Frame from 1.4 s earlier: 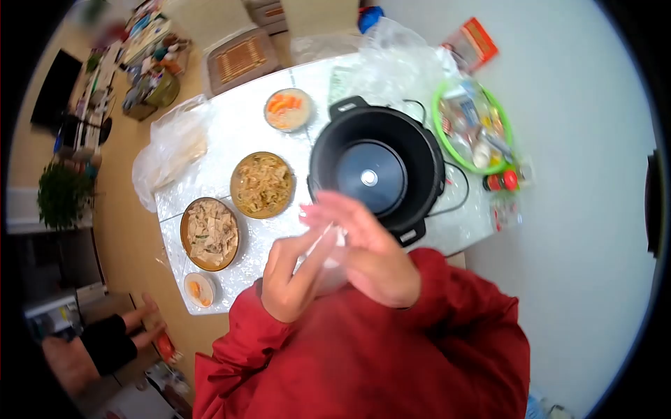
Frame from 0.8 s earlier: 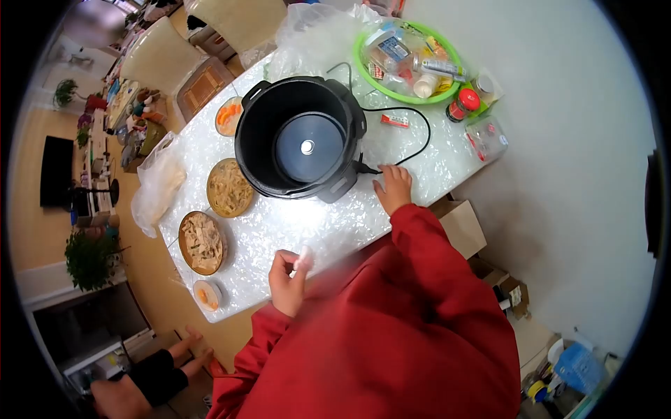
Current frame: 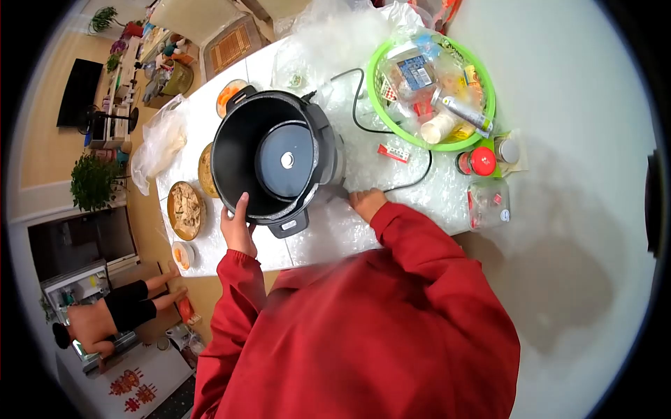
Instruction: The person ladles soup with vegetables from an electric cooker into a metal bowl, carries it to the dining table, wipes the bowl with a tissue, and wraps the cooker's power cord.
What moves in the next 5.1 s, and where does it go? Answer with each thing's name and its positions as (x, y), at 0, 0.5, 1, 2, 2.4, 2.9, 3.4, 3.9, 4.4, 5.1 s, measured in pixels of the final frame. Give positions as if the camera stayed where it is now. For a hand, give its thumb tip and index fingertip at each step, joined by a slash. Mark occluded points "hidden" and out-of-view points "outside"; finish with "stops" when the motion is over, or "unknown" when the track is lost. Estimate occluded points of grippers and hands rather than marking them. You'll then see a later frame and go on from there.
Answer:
black and silver electric cooker: (276, 160) (285, 162) (289, 166) (293, 187) (293, 189) (291, 186) (344, 193) (372, 189) stops
black power cord: (409, 147) (408, 148) (412, 152) (388, 140) (357, 112) (518, 169) (544, 266) (542, 300) (527, 287) (473, 291)
crumpled white tissue: hidden hidden hidden hidden hidden hidden hidden (282, 218) (386, 307) hidden
left hand: (241, 196)/(237, 197) (248, 203)/(243, 197) (251, 205)/(250, 201) (250, 229)/(246, 225) (247, 230)/(243, 232) (251, 234)/(258, 234) (302, 242)/(307, 240) (318, 218)/(270, 185) (426, 316)/(412, 319) (451, 319)/(447, 323)
right hand: (347, 202)/(357, 201) (354, 209)/(363, 208) (355, 218)/(364, 220) (356, 141)/(359, 133) (351, 120)/(345, 110) (565, 229)/(597, 174) (579, 340)/(608, 305) (568, 386)/(591, 361) (604, 356)/(622, 303) (371, 378)/(333, 383)

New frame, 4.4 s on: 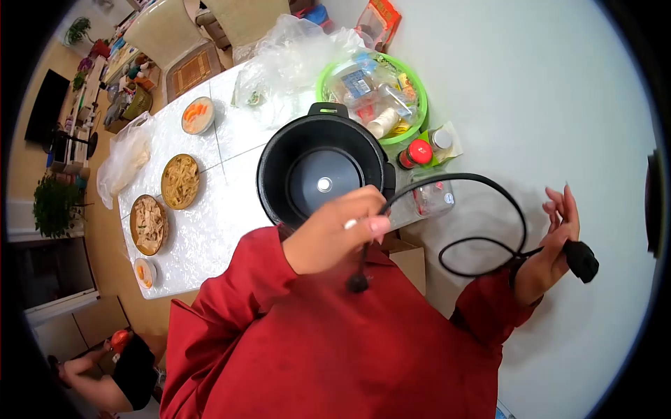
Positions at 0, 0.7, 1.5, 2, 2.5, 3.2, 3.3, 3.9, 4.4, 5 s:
black power cord: (477, 225) (427, 222) (248, 341) (159, 328) (152, 329) (144, 316) (140, 316) (113, 319) (101, 348) (74, 314)
crumpled white tissue: (350, 223) hidden hidden (133, 327) (144, 332) (134, 316) (131, 313) (115, 331) (102, 352) (71, 317)
left hand: (386, 221)/(375, 236) (407, 217)/(406, 232) (231, 374)/(218, 347) (145, 331)/(122, 316) (146, 336)/(141, 333) (132, 320)/(128, 322) (129, 317)/(127, 320) (120, 337)/(113, 331) (109, 357)/(103, 357) (76, 309)/(76, 307)
right hand: (573, 225)/(567, 191) (352, 300)/(316, 293) (269, 351)/(231, 335) (170, 334)/(186, 335) (150, 336)/(154, 339) (141, 322)/(134, 309) (137, 319)/(131, 308) (112, 329)/(118, 330) (100, 356)/(103, 353) (73, 318)/(71, 314)

